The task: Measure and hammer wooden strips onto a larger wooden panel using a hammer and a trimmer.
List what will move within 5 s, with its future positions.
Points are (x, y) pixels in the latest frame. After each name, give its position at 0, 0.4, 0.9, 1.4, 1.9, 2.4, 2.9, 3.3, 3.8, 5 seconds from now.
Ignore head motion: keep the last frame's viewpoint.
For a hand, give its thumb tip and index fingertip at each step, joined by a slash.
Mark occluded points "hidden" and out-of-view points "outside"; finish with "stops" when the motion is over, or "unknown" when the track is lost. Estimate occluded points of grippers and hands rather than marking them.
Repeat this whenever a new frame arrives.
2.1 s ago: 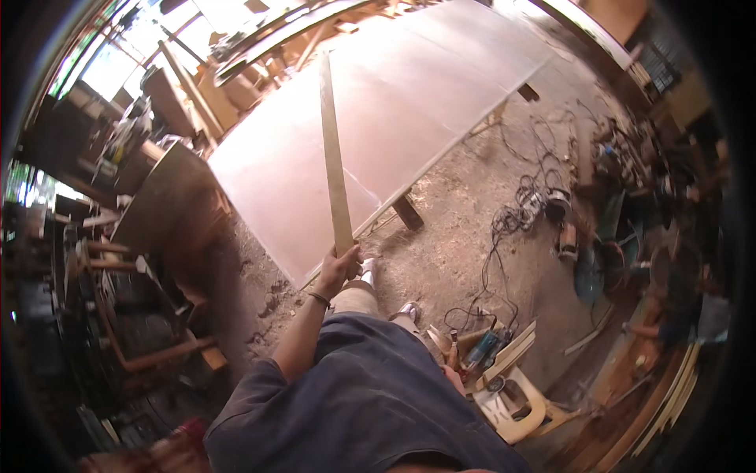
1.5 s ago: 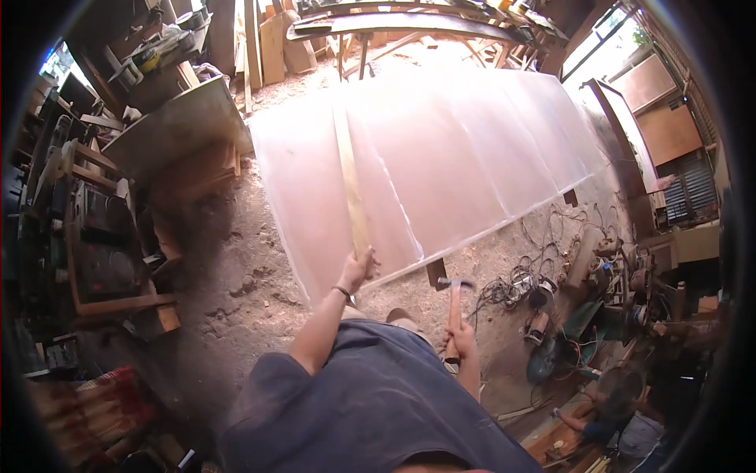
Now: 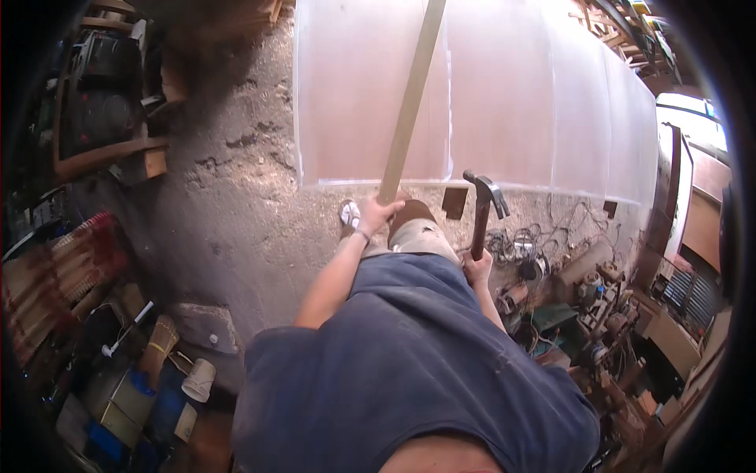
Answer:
long pale wooden strip: (416, 85) (417, 114) (413, 103) (433, 95) (532, 134) (565, 90) (474, 97) (411, 75) (412, 71) (389, 123)
claw hammer with wooden handle: (482, 213) (439, 233) (428, 224) (484, 191) (484, 200) (486, 196) (486, 197) (480, 195) (477, 193) (527, 193)
left hand: (402, 202)/(395, 203) (407, 211)/(403, 206) (403, 206)/(403, 209) (407, 199)/(404, 189) (496, 198)/(495, 188) (593, 145)/(581, 143) (448, 188)/(449, 174) (386, 194)/(390, 187) (389, 197)/(392, 191) (335, 225)/(309, 212)
right hand: (465, 250)/(468, 255) (449, 258)/(455, 259) (449, 237)/(450, 231) (469, 212)/(471, 219) (457, 207)/(460, 216) (457, 206)/(460, 212) (459, 208)/(462, 215) (455, 215)/(457, 220) (450, 217)/(454, 223) (509, 242)/(518, 242)

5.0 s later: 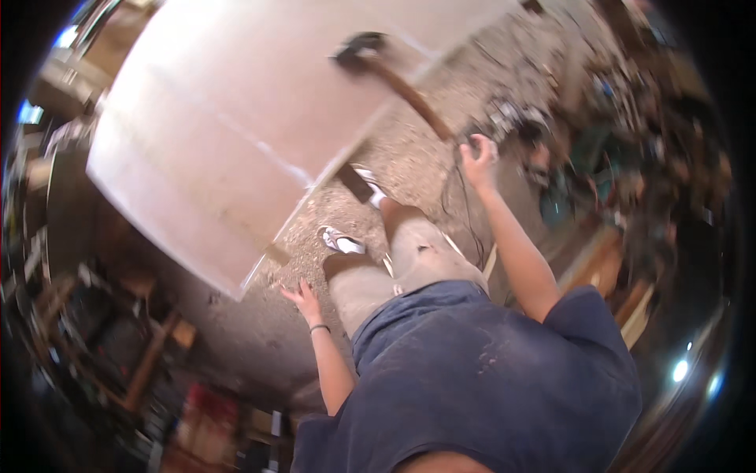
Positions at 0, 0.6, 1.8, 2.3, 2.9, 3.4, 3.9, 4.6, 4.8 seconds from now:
teal corded trimmer router: hidden (449, 296) (411, 249) (337, 279) (342, 301) (367, 289) (262, 173) (270, 155) (270, 158)
yellow pencil: hidden hidden hidden hidden (534, 285) (462, 225) (480, 159) (319, 155) (311, 159)
left hand: (303, 279)/(281, 284) (271, 278)/(270, 278) (426, 275)/(416, 249) (339, 297)/(335, 272) (345, 317)/(345, 295) (364, 305)/(371, 284) (293, 170)/(245, 156) (297, 141)/(241, 153) (310, 163)/(244, 155)
right hand: (463, 143)/(473, 134) (435, 333)/(432, 332) (401, 273)/(413, 264) unknown

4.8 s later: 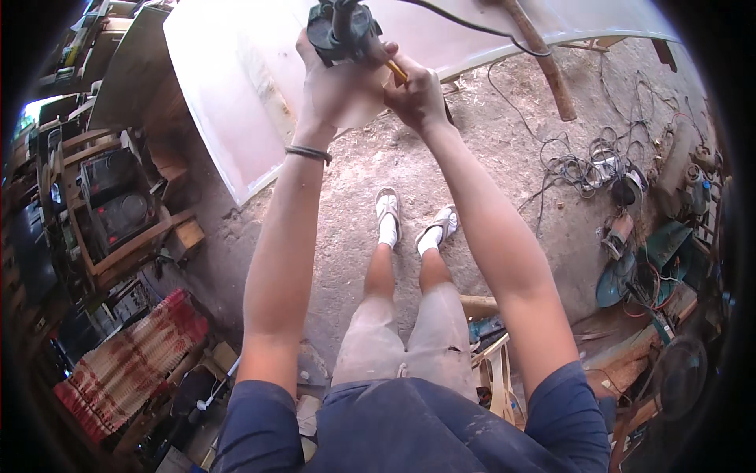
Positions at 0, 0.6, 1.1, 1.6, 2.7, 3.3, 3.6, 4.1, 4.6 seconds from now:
teal corded trimmer router: (347, 40) (363, 41) (348, 29) (345, 37) (378, 83) (378, 94) (374, 96) (381, 102) (380, 104)
yellow pencil: (397, 71) (403, 35) (395, 28) (390, 23) hidden hidden hidden hidden (441, 137)
left hand: (395, 49)/(319, 27) (386, 47)/outside (370, 15)/outside (370, 23)/(342, 2) (376, 26)/(371, 21) (379, 25)/(374, 23) (376, 26)/(372, 24) (386, 39)/(379, 29) (388, 44)/(380, 39)
right hand: (354, 89)/(380, 51) (383, 75)/(380, 46) (406, 26)/(412, 17) (401, 37)/(398, 28) (434, 38)/(418, 35) (394, 63)/(400, 51) (389, 63)/(394, 51) (396, 62)/(395, 54) (426, 137)/(448, 106)

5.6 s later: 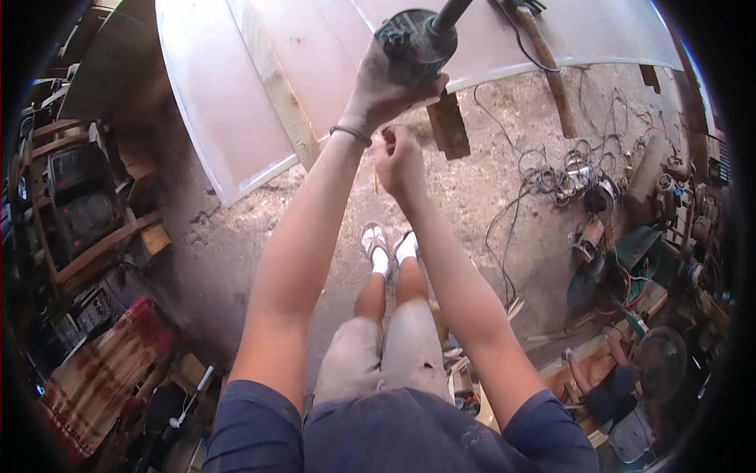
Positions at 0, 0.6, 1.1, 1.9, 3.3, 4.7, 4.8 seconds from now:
teal corded trimmer router: (413, 53) (357, 54) (325, 47) (370, 51) (402, 85) outside outside
yellow pencil: (377, 177) (428, 159) (443, 179) (465, 212) outside outside outside
left hand: (443, 86)/(423, 46) (395, 70)/(381, 32) (359, 24)/outside (408, 76)/(395, 39) (425, 100)/(402, 56) unknown
right hand: (384, 140)/(386, 132) (401, 241)/(402, 243) (348, 182)/(350, 174) (428, 215)/(428, 218) (436, 96)/(437, 80) (432, 39)/(433, 31) (433, 37)/(433, 31)

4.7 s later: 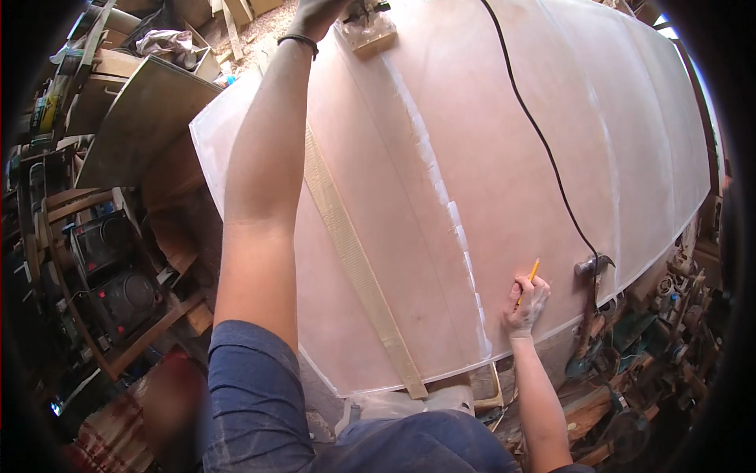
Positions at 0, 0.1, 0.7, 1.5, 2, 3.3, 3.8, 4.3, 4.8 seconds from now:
claw hammer with wooden handle: (591, 302) (591, 302) (591, 302) (591, 302) (571, 292) (680, 220) stops
teal corded trimmer router: (364, 19) (367, 21) (353, 10) outside (354, 33) (631, 273) (624, 279) (618, 285) (612, 291)
yellow pencil: (529, 281) (529, 282) (438, 192) (485, 177) (582, 328) (548, 383) (560, 369) (560, 368) (574, 359)
left hand: outside outside outside outside (380, 40)/(357, 14) (640, 271)/(642, 263) (644, 284)/(642, 279) (646, 289)/(637, 287) (639, 278)/(639, 272)
right hand: (517, 284)/(520, 278) (518, 284)/(520, 278) (441, 213)/(442, 179) (471, 204)/(478, 176) (566, 331)/(577, 335) (547, 380)/(543, 378) (560, 367)/(553, 366) (561, 366)/(553, 365) (578, 361)/(572, 354)

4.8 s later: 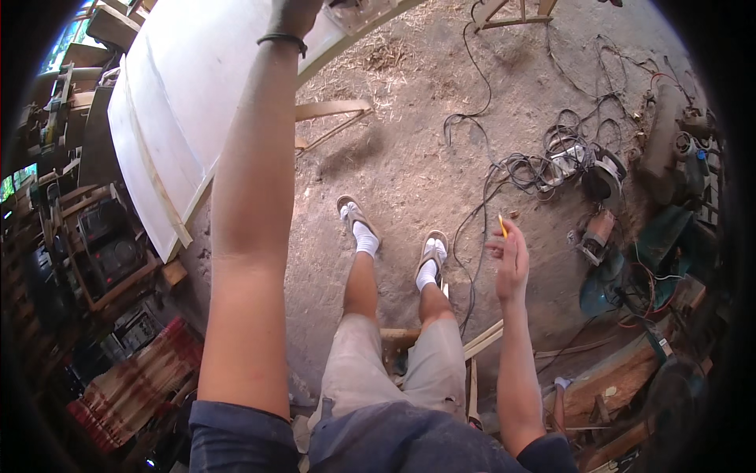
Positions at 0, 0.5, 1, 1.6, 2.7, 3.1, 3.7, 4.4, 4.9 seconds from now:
teal corded trimmer router: (352, 9) outside outside outside outside stops
yellow pencil: (504, 231) (351, 53) (383, 26) outside outside outside outside outside outside
right hand: (512, 233)/(500, 223) (346, 57)/(354, 53) (451, 225)/(460, 204) (419, 8)/outside outside outside outside outside outside

